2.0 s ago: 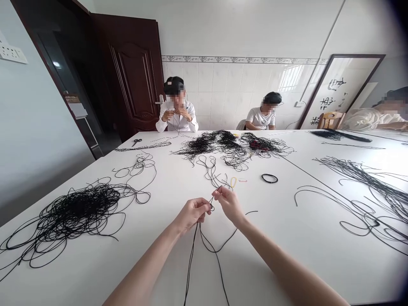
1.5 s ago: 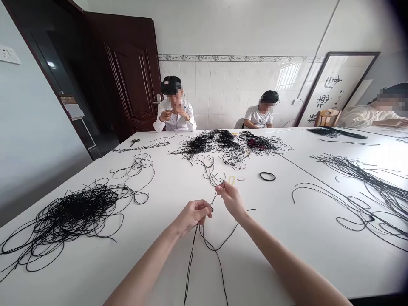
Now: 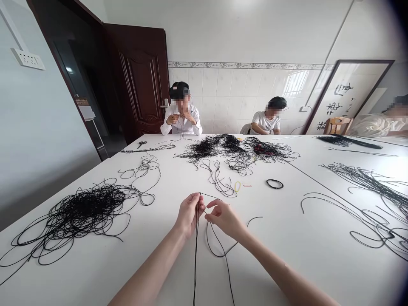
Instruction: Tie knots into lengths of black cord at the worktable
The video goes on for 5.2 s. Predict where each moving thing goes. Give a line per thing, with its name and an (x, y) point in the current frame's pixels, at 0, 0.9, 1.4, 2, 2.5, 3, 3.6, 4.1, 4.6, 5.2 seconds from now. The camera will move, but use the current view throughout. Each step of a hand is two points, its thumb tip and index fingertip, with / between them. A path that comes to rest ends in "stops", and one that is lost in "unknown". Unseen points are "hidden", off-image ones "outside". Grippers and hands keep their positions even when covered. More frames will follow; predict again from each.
knotted black cord: (201, 197) (213, 205) (215, 208) (210, 152) (227, 156) (232, 162) (232, 158) (237, 164) (231, 158) (241, 166)
left hand: (201, 191)/(205, 192) (213, 199)/(215, 201) (217, 205)/(218, 207) (214, 134)/(216, 157) (227, 147)/(234, 151) (226, 164)/(225, 168) (229, 159)/(225, 169) (234, 170)/(228, 179) (230, 161)/(228, 167) (233, 170)/(235, 174)

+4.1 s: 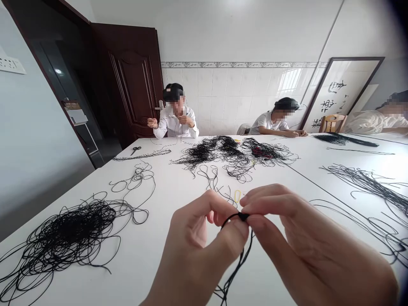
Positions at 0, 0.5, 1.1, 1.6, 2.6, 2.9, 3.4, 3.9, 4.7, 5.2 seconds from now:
knotted black cord: (242, 217) (233, 206) (246, 216) (247, 223) (236, 213) (239, 216) (250, 221) (249, 225) (242, 218) (245, 228)
left hand: (238, 222)/(230, 238) (233, 210)/(230, 225) (236, 219)/(239, 233) (241, 231)/(235, 243) (229, 217)/(230, 229) (228, 218)/(229, 240) (232, 221)/(250, 231) (240, 226)/(235, 242) (230, 221)/(228, 240) (240, 228)/(233, 244)
right hand: (251, 213)/(252, 222) (242, 233)/(243, 237) (254, 219)/(243, 207) (251, 215)/(252, 227) (234, 236)/(244, 271) (232, 243)/(238, 280) (261, 213)/(258, 221) (255, 218)/(254, 226) (242, 234)/(238, 265) (245, 247)/(253, 291)

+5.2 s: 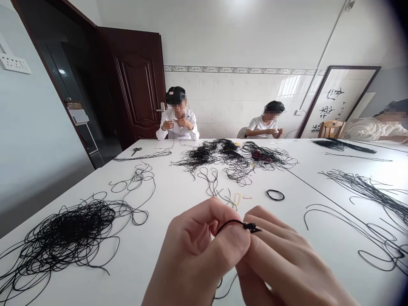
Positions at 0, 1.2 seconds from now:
left hand: (244, 227)/(237, 242) (241, 232)/(236, 251)
right hand: (248, 246)/(257, 288) (257, 228)/(255, 233)

